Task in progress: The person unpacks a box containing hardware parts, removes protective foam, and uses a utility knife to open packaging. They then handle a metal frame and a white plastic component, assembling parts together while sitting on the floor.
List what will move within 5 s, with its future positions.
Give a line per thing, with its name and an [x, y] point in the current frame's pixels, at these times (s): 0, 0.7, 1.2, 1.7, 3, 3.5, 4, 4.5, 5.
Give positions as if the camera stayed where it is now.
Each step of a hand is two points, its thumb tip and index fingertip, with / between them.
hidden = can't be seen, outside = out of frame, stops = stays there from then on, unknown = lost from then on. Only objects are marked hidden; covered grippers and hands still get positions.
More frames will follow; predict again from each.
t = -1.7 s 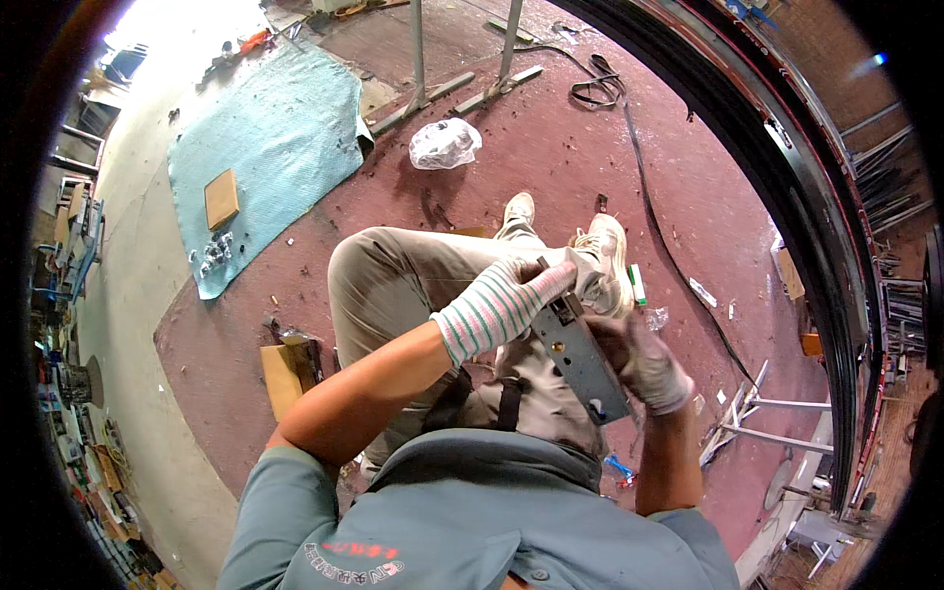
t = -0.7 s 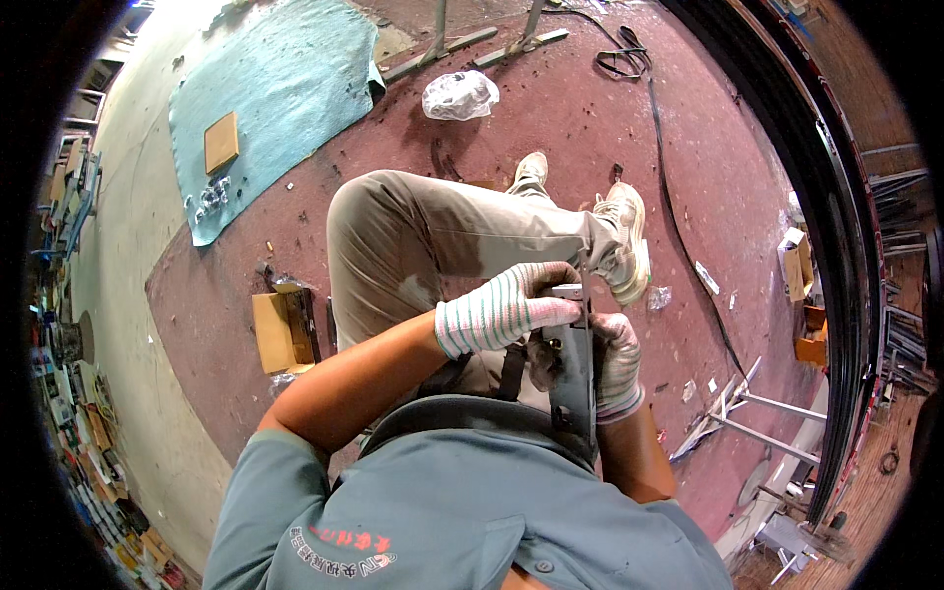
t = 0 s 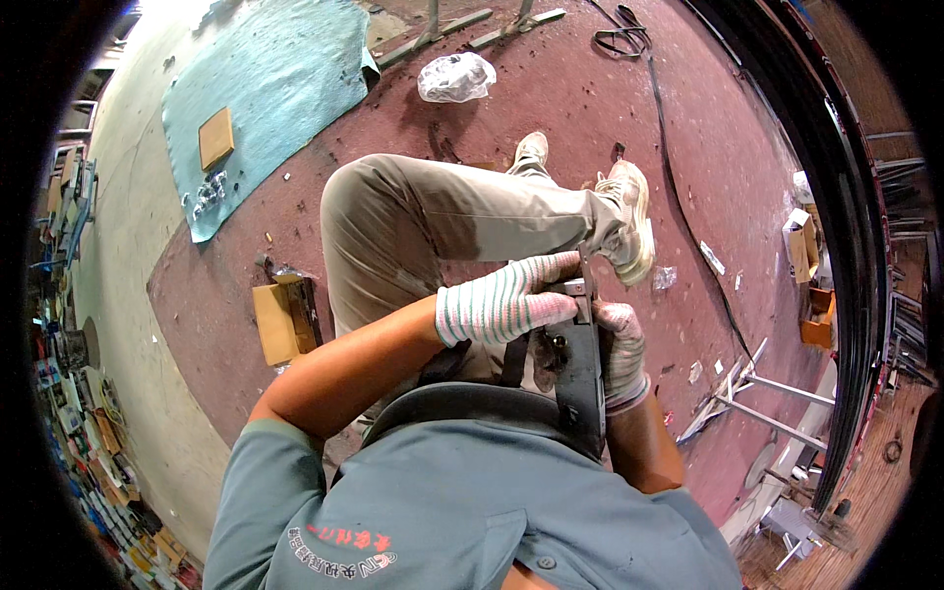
metal mortise lock body: [581, 363] [587, 375] [585, 384] [575, 381] [580, 377] [593, 383] [592, 375] [580, 373] [582, 371]
left hand: [575, 307]/[601, 282] [581, 327]/[602, 310] [575, 342]/[594, 306] [556, 350]/[574, 326] [553, 320]/[561, 309] [561, 335]/[570, 309] [560, 321]/[565, 279] [557, 308]/[550, 289] [550, 312]/[546, 299]
right hand: [607, 305]/[554, 293] [606, 325]/[564, 283] [616, 328]/[547, 327] [592, 346]/[536, 294] [594, 306]/[547, 315] [604, 318]/[561, 332] [603, 302]/[554, 322] [585, 287]/[538, 297] [584, 296]/[549, 310]

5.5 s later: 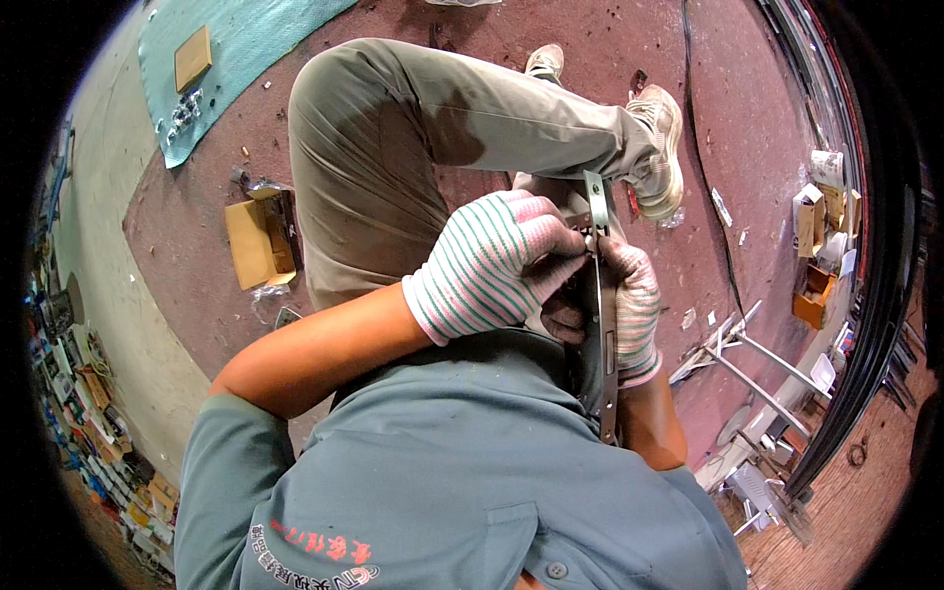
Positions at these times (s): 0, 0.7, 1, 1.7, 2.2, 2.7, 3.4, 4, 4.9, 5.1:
metal mortise lock body: [602, 327] [581, 332] [577, 330] [572, 336] [559, 329] [559, 333] [587, 319] [584, 235] [866, 229] [880, 230]
left hand: [572, 264]/[572, 250] [545, 313]/[572, 258] [545, 307]/[562, 256] [538, 316]/[558, 277] [518, 309]/[529, 272] [520, 316]/[528, 280] [555, 233]/[554, 222] [555, 142]/[550, 131] [559, 174]/[568, 157] [571, 211]/[582, 190]
right hand: [609, 238]/[567, 246] [577, 271]/[524, 295] [577, 277]/[524, 295] [562, 287]/[510, 298] [565, 321]/[509, 301] [566, 325]/[508, 309] [601, 278]/[529, 287] [572, 272]/[583, 201] [846, 292]/[878, 279] [867, 293]/[899, 289]

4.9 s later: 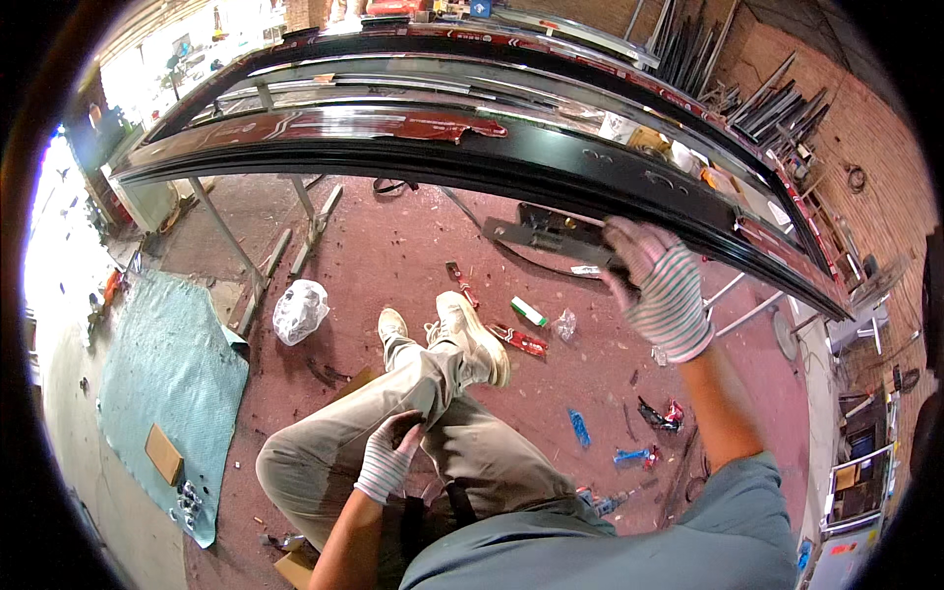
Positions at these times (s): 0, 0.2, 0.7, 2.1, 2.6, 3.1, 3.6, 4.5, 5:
metal mortise lock body: [561, 237] [569, 217] [583, 205] [580, 199] [573, 196] [584, 201] [582, 203] [604, 208] [604, 208]
left hand: [421, 429]/[418, 413] [446, 441]/[442, 422] [453, 460]/[447, 444] [454, 311]/[448, 280] [520, 188]/[500, 189] [556, 172]/[527, 85] [533, 189]/[516, 117] [459, 282]/[472, 233] [371, 392]/[366, 377]
right hand: [608, 281]/[606, 239] [622, 251]/[625, 210] [635, 228]/[655, 207] [609, 214]/[610, 147] [613, 208]/[608, 144] [612, 210]/[611, 140] [620, 210]/[619, 143] [656, 231]/[675, 167] [660, 224]/[666, 173]

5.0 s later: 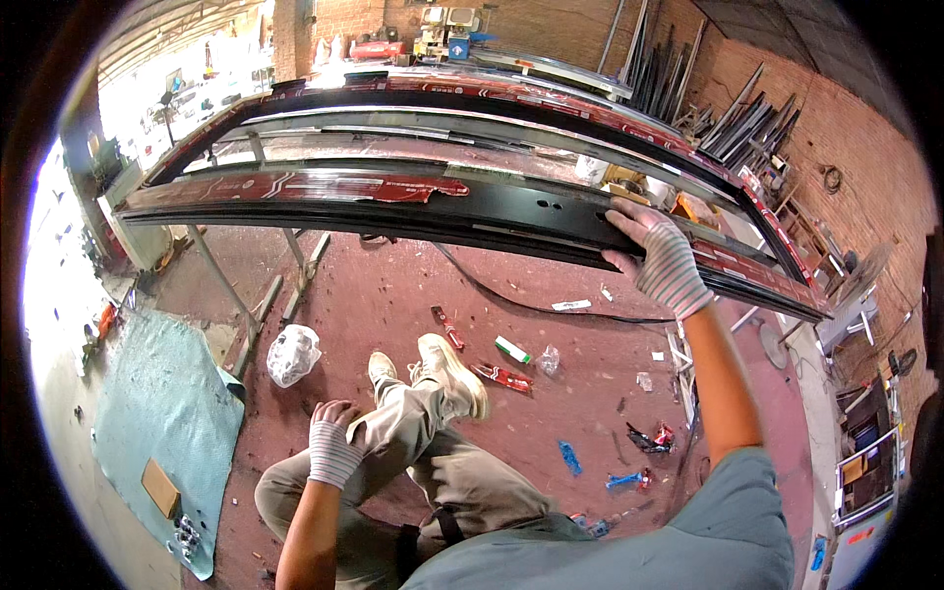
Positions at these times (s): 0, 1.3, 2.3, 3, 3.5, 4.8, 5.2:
bubble wrap sleeve: hidden hidden [362, 467] [389, 466] [296, 419] [263, 372] [264, 368]
black handle plate with white foam-covered lever: hidden hidden hidden [390, 468] [301, 414] [285, 382] [286, 381]
left hand: [362, 426]/[357, 413] [359, 427]/[353, 414] [290, 454]/[293, 461] [275, 445]/[276, 449] [269, 410]/[288, 403] [266, 395]/[285, 385] [264, 396]/[285, 387]
right hand: [611, 258]/[612, 212] [566, 359]/[553, 348] [380, 439]/[379, 439] [393, 462]/[396, 456] [306, 417]/[306, 419] [278, 313]/[271, 310] [291, 294]/[274, 302]

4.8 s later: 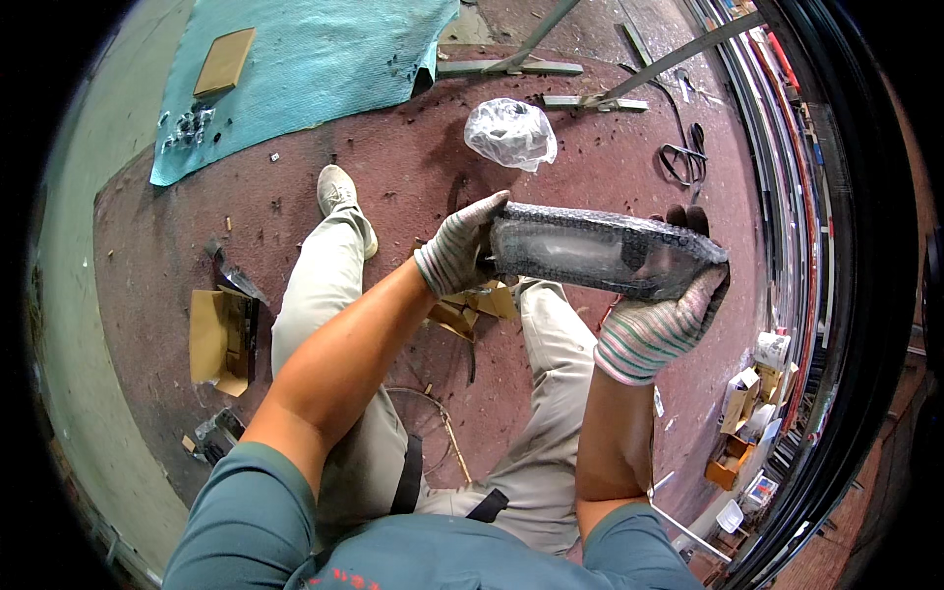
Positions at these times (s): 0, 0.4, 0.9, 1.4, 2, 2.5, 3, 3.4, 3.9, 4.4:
bubble wrap sleeve: [605, 254] [614, 250] [604, 251] [593, 247] [626, 248] [442, 368] [411, 365] stops
black handle plate with white foam-covered lever: [568, 257] [569, 255] [557, 253] [549, 247] [501, 210] [492, 185] [490, 167] [559, 221] [548, 264] [503, 272]
black door handle plate: hidden hidden hidden hidden [511, 173] [476, 183] [555, 191] [589, 199] [610, 205] [572, 217]
left hand: [500, 193]/[533, 219] [498, 194]/[529, 220] [518, 196]/[524, 200] [516, 206]/[515, 197] [458, 167]/[459, 170] [444, 151]/[446, 173] [462, 144]/[494, 161] [519, 159]/[524, 180] [532, 197]/[528, 214] [509, 220]/[497, 236]
right hand: [724, 268]/[705, 222] [735, 259]/[726, 237] [716, 252]/[705, 241] [698, 246]/[689, 248] [692, 261]/[683, 267] [426, 341]/[438, 315] [552, 252]/[540, 231] [606, 210]/[570, 190] [606, 225]/[581, 228] [558, 230]/[554, 244]

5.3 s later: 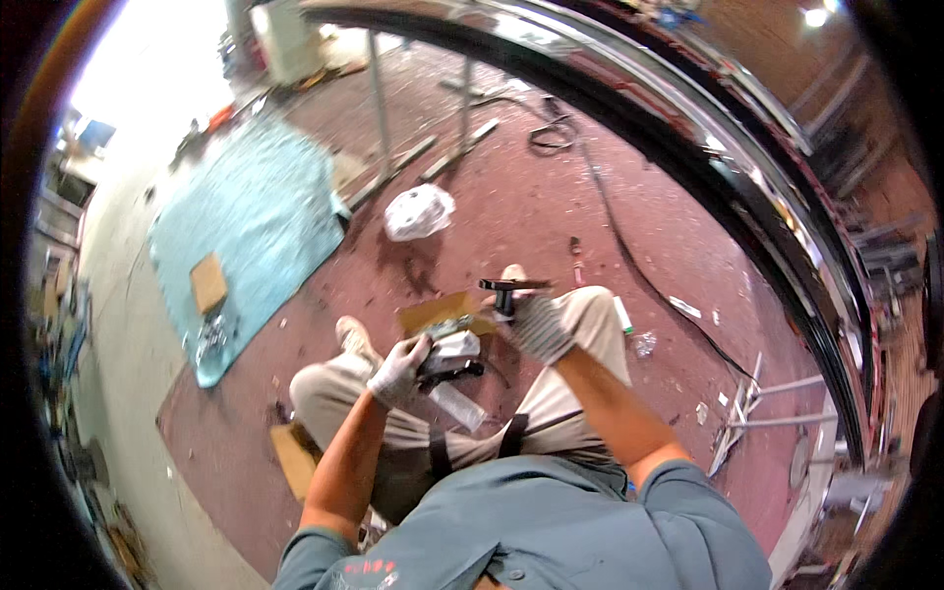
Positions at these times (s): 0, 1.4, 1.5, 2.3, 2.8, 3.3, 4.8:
black handle plate with white foam-covered lever: [450, 363] [430, 300] [443, 299] [479, 317] [487, 310] [501, 333] [482, 396]
black door handle plate: [512, 288] [475, 320] [476, 317] [496, 314] [508, 312] [515, 338] [488, 412]
left hand: [430, 338]/[438, 352] [470, 329]/[472, 315] [470, 332]/[470, 314] [471, 353]/[476, 333] [474, 343]/[469, 327] [489, 378]/[457, 331] [473, 319]/[490, 329]
right hand: [491, 314]/[496, 307] [482, 375]/[490, 363] [484, 375]/[488, 362] [475, 384]/[484, 363] [473, 383]/[482, 357] [570, 318]/[544, 281] [494, 365]/[498, 353]

